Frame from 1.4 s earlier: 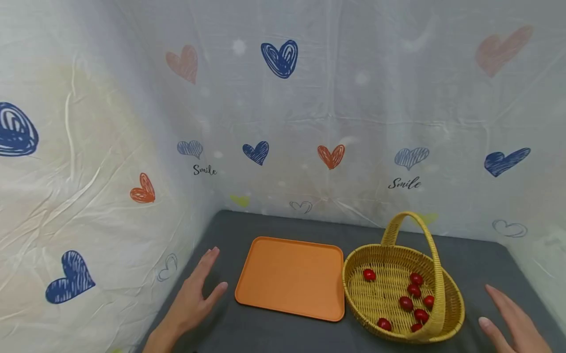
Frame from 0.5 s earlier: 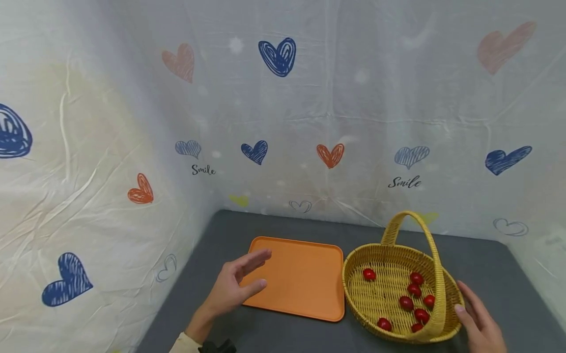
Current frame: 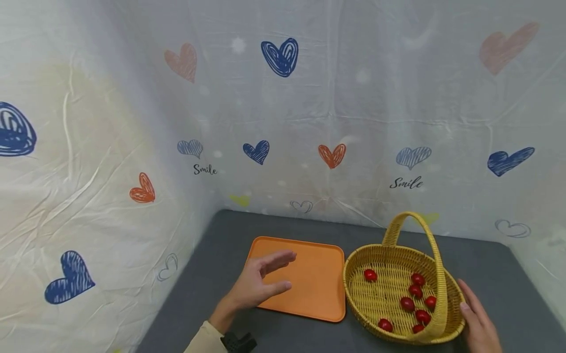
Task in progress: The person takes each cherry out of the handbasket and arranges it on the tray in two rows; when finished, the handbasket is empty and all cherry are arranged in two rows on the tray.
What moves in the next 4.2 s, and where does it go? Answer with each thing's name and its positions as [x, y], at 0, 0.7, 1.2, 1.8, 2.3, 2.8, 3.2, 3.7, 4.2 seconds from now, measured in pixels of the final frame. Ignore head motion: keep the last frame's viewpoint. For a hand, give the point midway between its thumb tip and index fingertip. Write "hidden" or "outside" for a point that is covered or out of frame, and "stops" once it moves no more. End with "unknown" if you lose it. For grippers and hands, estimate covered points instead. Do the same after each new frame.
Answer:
red cherry: [371, 276] [371, 276] [371, 276] [371, 276] [371, 277] [374, 280] [376, 282] [378, 280] [358, 278]
left hand: [290, 267] [331, 275] [356, 276] [375, 278] [380, 279] [371, 287] [380, 289] [384, 281] [365, 281]

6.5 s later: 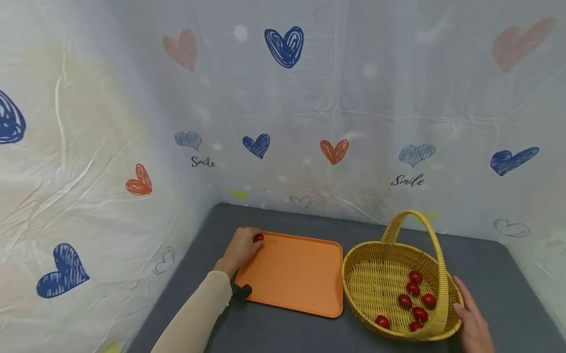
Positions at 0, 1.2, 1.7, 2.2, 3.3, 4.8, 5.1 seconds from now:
red cherry: [382, 322] [382, 322] [382, 322] [382, 322] [386, 322] [382, 311] [388, 302]
left hand: [263, 240] [302, 255] [332, 279] [376, 305] [386, 323] [385, 312] [388, 305]

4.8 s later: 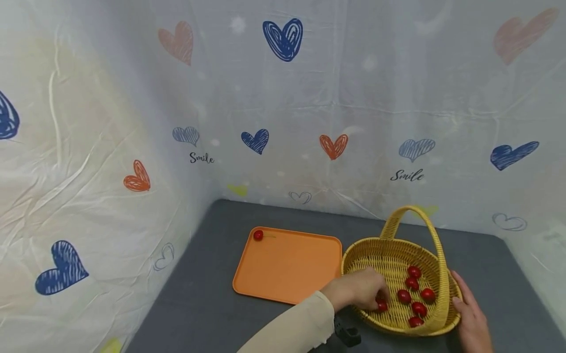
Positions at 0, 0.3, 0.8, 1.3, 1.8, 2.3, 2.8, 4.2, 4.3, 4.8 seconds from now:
red cherry: [381, 306] [387, 297] [355, 271] [312, 255] [286, 239] [282, 237] stops
left hand: [384, 306] [387, 299] [356, 273] [313, 257] [287, 241] [284, 241] [283, 239] [330, 265] [333, 269] [350, 276]

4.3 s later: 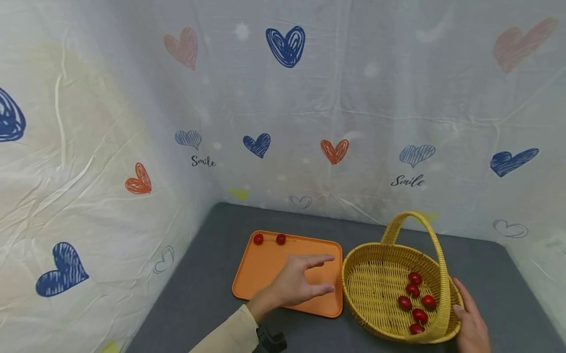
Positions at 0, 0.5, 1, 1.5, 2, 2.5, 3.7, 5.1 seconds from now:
red cherry: [405, 303] [405, 303] [405, 303] [405, 303] [405, 303] [407, 301] [375, 280] [303, 244]
left hand: [334, 273] [351, 281] [367, 286] [395, 296] [413, 305] [407, 308] [379, 280] [306, 246]

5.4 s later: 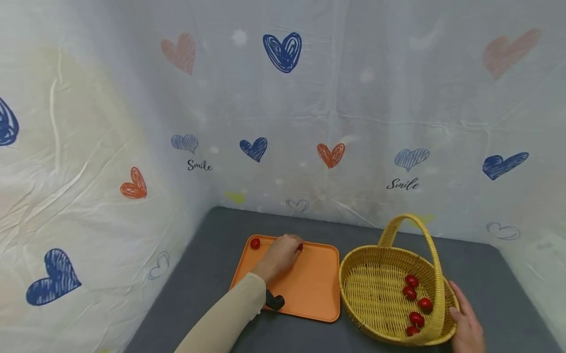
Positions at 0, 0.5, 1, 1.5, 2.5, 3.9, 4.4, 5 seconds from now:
red cherry: [412, 331] [412, 331] [412, 331] [412, 331] [412, 331] hidden [390, 310] [387, 303]
left hand: [300, 251] [300, 249] [309, 256] [338, 282] [395, 316] [404, 330] [385, 314] [389, 311]

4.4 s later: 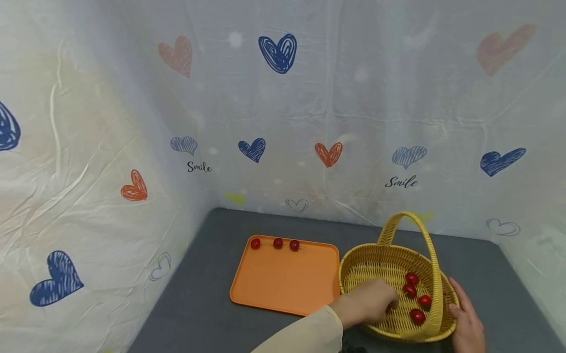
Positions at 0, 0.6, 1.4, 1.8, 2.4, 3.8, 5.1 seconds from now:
red cherry: [390, 308] [387, 301] [380, 288] [347, 265] [319, 245] [316, 249] [314, 248]
left hand: [385, 312] [389, 308] [383, 288] [349, 267] [322, 248] [317, 251] [373, 291]

